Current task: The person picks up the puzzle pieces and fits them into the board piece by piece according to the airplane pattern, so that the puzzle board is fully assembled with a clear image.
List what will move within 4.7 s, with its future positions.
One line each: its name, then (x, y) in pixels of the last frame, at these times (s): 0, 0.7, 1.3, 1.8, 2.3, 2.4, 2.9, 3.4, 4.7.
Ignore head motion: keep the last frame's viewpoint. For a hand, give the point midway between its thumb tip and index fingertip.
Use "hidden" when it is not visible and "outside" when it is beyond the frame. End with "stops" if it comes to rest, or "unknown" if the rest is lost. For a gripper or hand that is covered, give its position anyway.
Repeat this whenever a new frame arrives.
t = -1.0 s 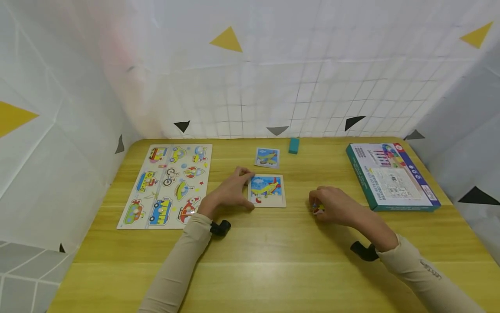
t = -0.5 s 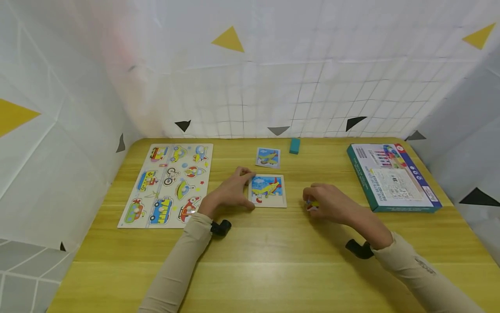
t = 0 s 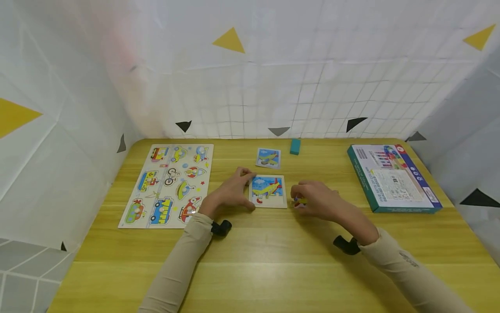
red and yellow puzzle piece: (298, 203) (286, 199) (280, 198) (274, 198) (268, 199) (267, 199) stops
right hand: (301, 206) (289, 203) (283, 203) (277, 202) (272, 202) (271, 202) (269, 204) (268, 204) (273, 201)

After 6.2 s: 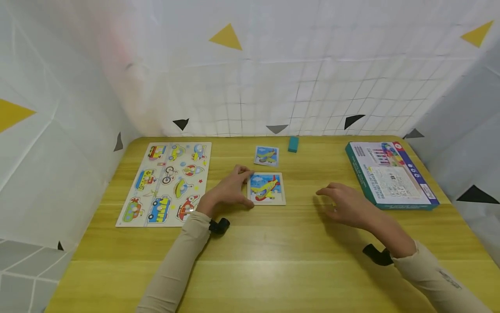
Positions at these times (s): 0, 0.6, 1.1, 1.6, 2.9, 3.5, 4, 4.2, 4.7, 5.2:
yellow and blue puzzle piece: hidden (338, 207) (333, 206) (321, 202) (290, 196) (282, 194) (277, 195) stops
right hand: (326, 203) (337, 210) (333, 209) (322, 205) (292, 201) (284, 200) (279, 200) stops

